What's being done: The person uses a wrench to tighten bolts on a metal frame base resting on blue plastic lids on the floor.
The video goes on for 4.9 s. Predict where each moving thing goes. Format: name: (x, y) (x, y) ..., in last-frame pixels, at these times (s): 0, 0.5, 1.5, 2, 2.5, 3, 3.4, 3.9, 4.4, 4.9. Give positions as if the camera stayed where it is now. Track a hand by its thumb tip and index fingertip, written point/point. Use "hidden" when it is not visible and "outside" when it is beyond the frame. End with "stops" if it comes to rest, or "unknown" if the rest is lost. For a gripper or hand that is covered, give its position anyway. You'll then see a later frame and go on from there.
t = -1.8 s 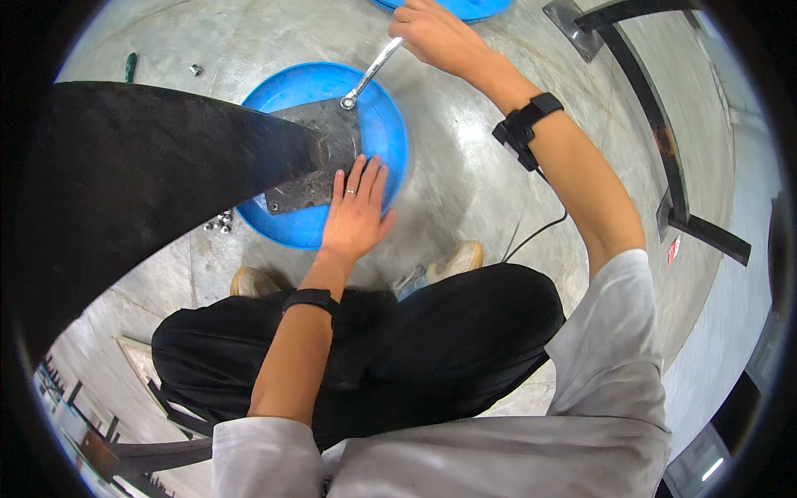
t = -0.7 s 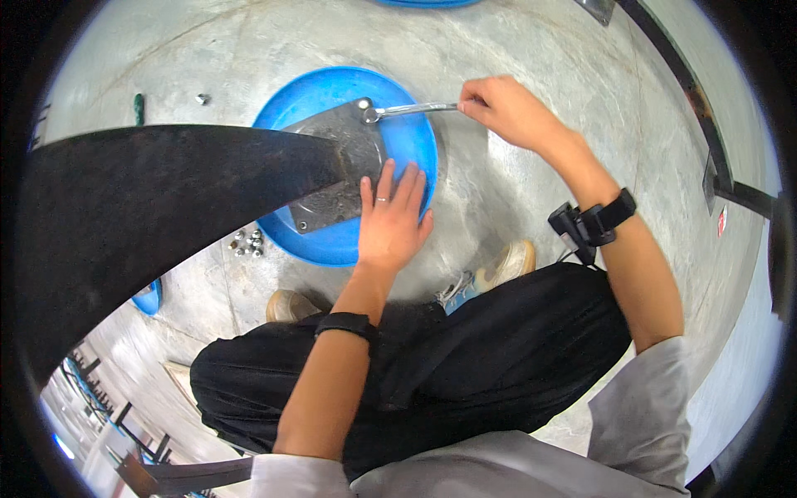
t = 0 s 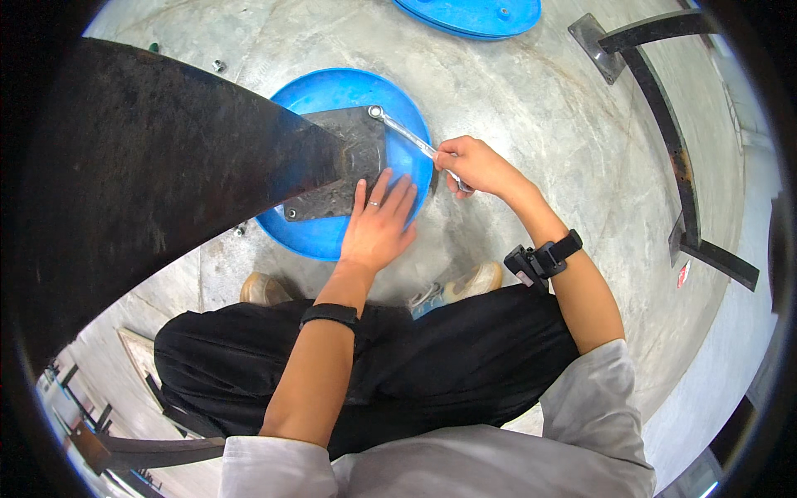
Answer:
silver combination wrench: (422, 146) (395, 68) (424, 144) (418, 149) (411, 153) (393, 89) (337, 130) (334, 111) (318, 84) (412, 123)
right hand: (439, 158)/(441, 172) (410, 50)/(419, 36) (441, 160)/(443, 173) (430, 164)/(437, 180) (420, 166)/(433, 185) (429, 80)/(431, 73) (373, 119)/(377, 120) (353, 110)/(361, 100) (327, 91)/(333, 87) (414, 124)/(403, 108)

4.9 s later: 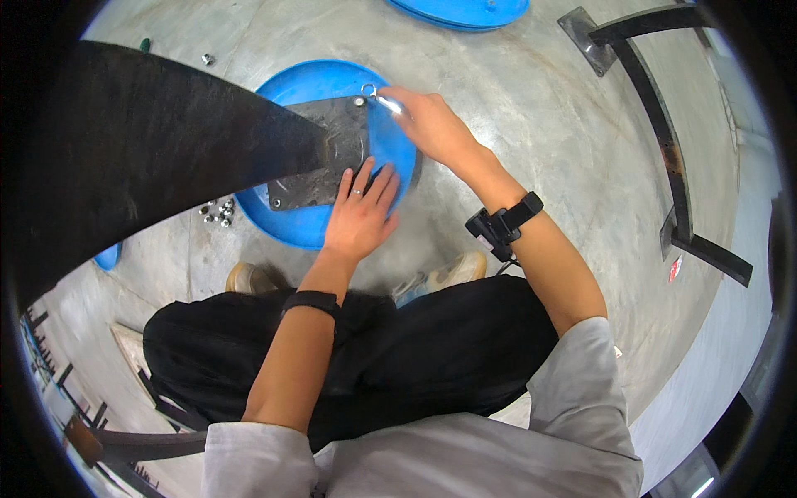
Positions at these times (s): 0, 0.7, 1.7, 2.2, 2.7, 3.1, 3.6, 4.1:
silver combination wrench: (397, 112) (383, 123) (390, 144) (410, 127) (408, 66) (411, 124) (396, 144) (400, 86)
right hand: (400, 113)/(389, 97) (385, 127)/(374, 103) (382, 132)/(377, 122) (394, 114)/(399, 121) (412, 73)/(413, 71) (415, 122)/(410, 118) (393, 136)/(393, 143) (411, 80)/(419, 74)

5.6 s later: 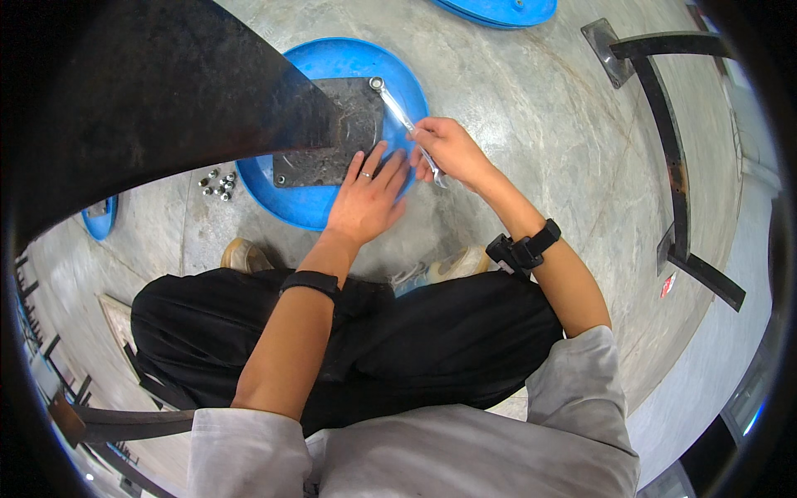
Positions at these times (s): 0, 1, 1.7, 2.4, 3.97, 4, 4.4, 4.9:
silver combination wrench: (411, 128) (410, 129) outside (422, 125) (430, 115) (430, 115) (428, 108) (427, 93)
right hand: (414, 134)/(409, 145) (413, 132)/(405, 141) (432, 4)/(440, 1) (432, 137)/(425, 148) (457, 129)/(456, 134) (456, 130)/(455, 134) (454, 126)/(454, 129) (453, 109)/(464, 115)

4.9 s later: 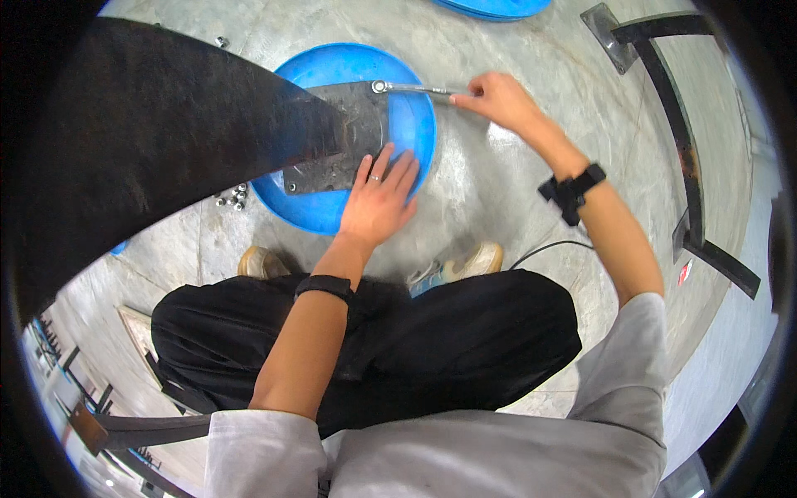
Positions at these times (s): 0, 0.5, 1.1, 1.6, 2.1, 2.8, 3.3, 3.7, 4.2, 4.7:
silver combination wrench: (430, 90) (336, 66) (475, 93) (441, 112) (395, 122) (384, 127) (399, 126) (391, 131) outside (399, 125)
left hand: (411, 197)/(416, 163) (405, 203)/(410, 166) (412, 196)/(416, 162) (395, 237)/(387, 198) (342, 219)/(350, 224) (312, 211)/(329, 198) (296, 162)/(257, 157) (308, 159)/(266, 153) (311, 162)/(268, 156) (311, 159)/(273, 153)
right hand: (457, 104)/(469, 110) (324, 25)/(324, 29) (499, 86)/(504, 80) (450, 139)/(440, 143) (398, 146)/(390, 154) (379, 147)/(373, 157) (409, 149)/(403, 158) (392, 151)/(387, 161) (442, 12)/(449, 12) (404, 150)/(400, 159)

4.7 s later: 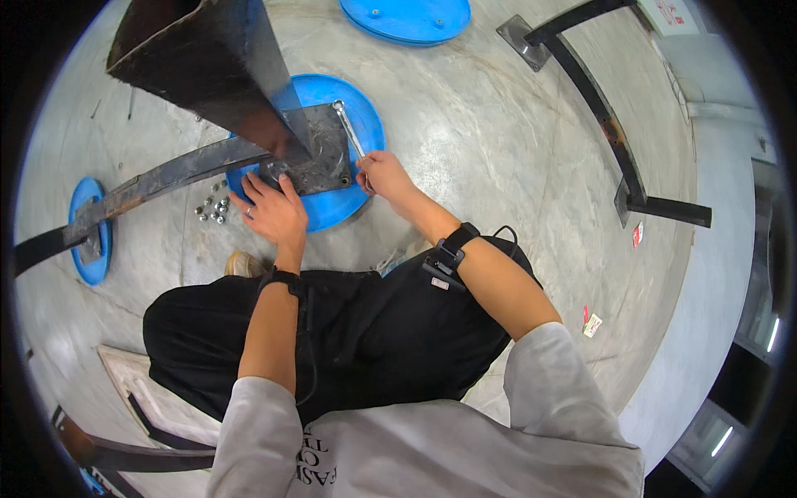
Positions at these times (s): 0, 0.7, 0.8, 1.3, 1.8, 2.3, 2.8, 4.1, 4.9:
silver combination wrench: (354, 139) (357, 138) (368, 135) (359, 75) (361, 127) (348, 144) (380, 91) (356, 141) (355, 142)
right hand: (360, 159)/(357, 168) (365, 158)/(362, 168) (377, 151)/(377, 161) (379, 64)/(388, 51) (367, 147)/(363, 157) (352, 166)/(347, 175) (410, 91)/(413, 85) (371, 165)/(368, 181) (367, 168)/(363, 181)

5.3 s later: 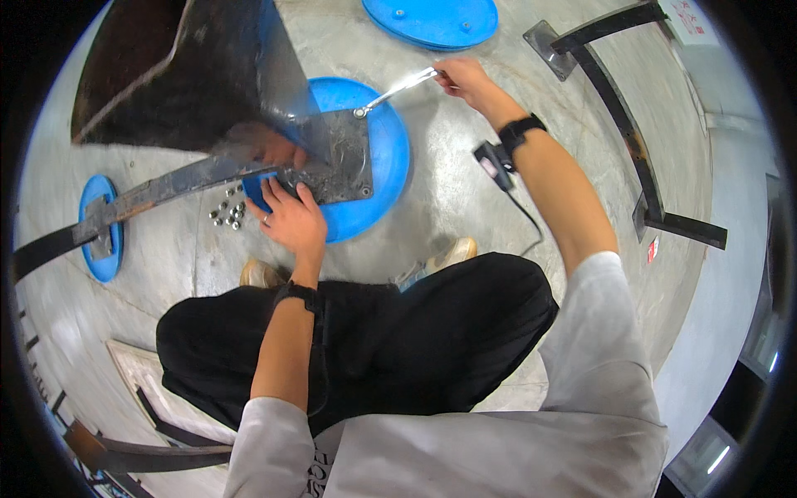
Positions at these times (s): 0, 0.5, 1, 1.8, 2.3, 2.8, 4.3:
silver combination wrench: (403, 85) (344, 84) (359, 103) (404, 132) (396, 143) (400, 141) (326, 108)
right hand: (436, 66)/(439, 75) (307, 60)/(302, 55) (343, 100)/(339, 90) (431, 161)/(423, 154) (422, 172)/(413, 168) (428, 164)/(419, 162) (275, 118)/(268, 110)

